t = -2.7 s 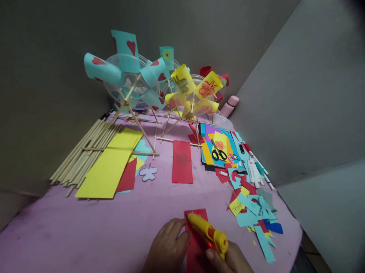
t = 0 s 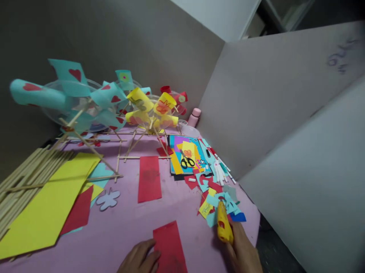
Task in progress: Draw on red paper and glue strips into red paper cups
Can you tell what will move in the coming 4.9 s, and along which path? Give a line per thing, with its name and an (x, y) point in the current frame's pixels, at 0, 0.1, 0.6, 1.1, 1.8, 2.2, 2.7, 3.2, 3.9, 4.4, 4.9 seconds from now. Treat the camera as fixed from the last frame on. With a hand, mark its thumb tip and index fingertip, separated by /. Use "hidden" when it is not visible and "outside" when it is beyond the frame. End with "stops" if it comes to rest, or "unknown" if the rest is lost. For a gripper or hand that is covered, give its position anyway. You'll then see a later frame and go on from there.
yellow hot glue gun: (224, 224) (228, 220) (238, 204) (237, 210) (241, 216) stops
red paper strip with a drawing: hidden hidden hidden hidden outside (167, 253) (165, 226) (166, 226) (163, 230) (161, 216) (172, 225)
right hand: (224, 236)/(223, 226) (229, 232)/(227, 222) (235, 212)/(233, 204) (234, 216)/(232, 205) (178, 265)/(180, 264) (176, 231)/(180, 235) (176, 213)/(176, 217) (177, 214)/(177, 218) (176, 217)/(176, 221) (172, 215)/(159, 242) (181, 203)/(171, 202)

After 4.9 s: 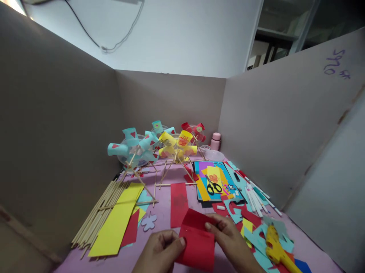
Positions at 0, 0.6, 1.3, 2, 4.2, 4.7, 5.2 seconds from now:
red paper strip with a drawing: (197, 241) (202, 230) (200, 229) (200, 229) (197, 211) (195, 210) (198, 233)
left hand: (190, 234)/(179, 255) (194, 224)/(182, 244) (192, 222)/(181, 242) (193, 223)/(183, 237) unknown
right hand: (204, 222)/(197, 222) (220, 222)/(208, 209) (219, 241)/(202, 212) (218, 242)/(205, 212) (208, 209)/(205, 222) (205, 211)/(201, 220) (201, 234)/(198, 240)

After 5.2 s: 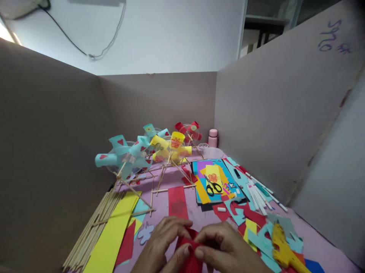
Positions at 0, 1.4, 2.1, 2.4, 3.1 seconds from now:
red paper strip with a drawing: (190, 252) (192, 224) (190, 214) (188, 217) (185, 221)
left hand: (190, 244)/(195, 244) (175, 224)/(181, 217) (185, 228)/(186, 223) (184, 235)/(179, 223) (177, 234)/(183, 229)
right hand: (193, 253)/(192, 259) (201, 237)/(194, 239) (198, 209)/(201, 217) (196, 212)/(198, 218) (196, 214)/(197, 219)

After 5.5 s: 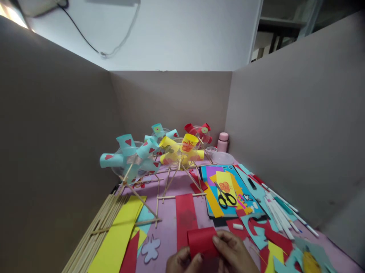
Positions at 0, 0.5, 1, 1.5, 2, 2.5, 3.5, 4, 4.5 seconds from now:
red paper strip with a drawing: (202, 243) (203, 242) (198, 242) (203, 236) (205, 232) (197, 242) (196, 243) (199, 255) (202, 264)
right hand: (211, 236)/(207, 247) (212, 232)/(208, 247) (209, 237)/(212, 253) (217, 225)/(215, 235) (217, 227)/(218, 236) (215, 234)/(212, 239) (214, 229)/(210, 233) (207, 243)/(211, 249) (210, 247)/(214, 256)

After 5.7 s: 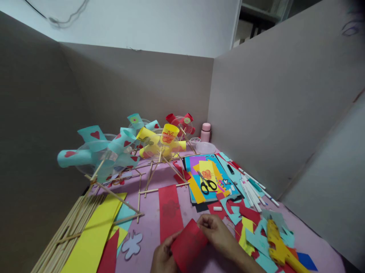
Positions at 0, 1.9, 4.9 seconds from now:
red paper strip with a drawing: (189, 244) (218, 163) (160, 178)
right hand: (191, 227)/(199, 234) (218, 161)/(219, 157) (163, 182)/(162, 183)

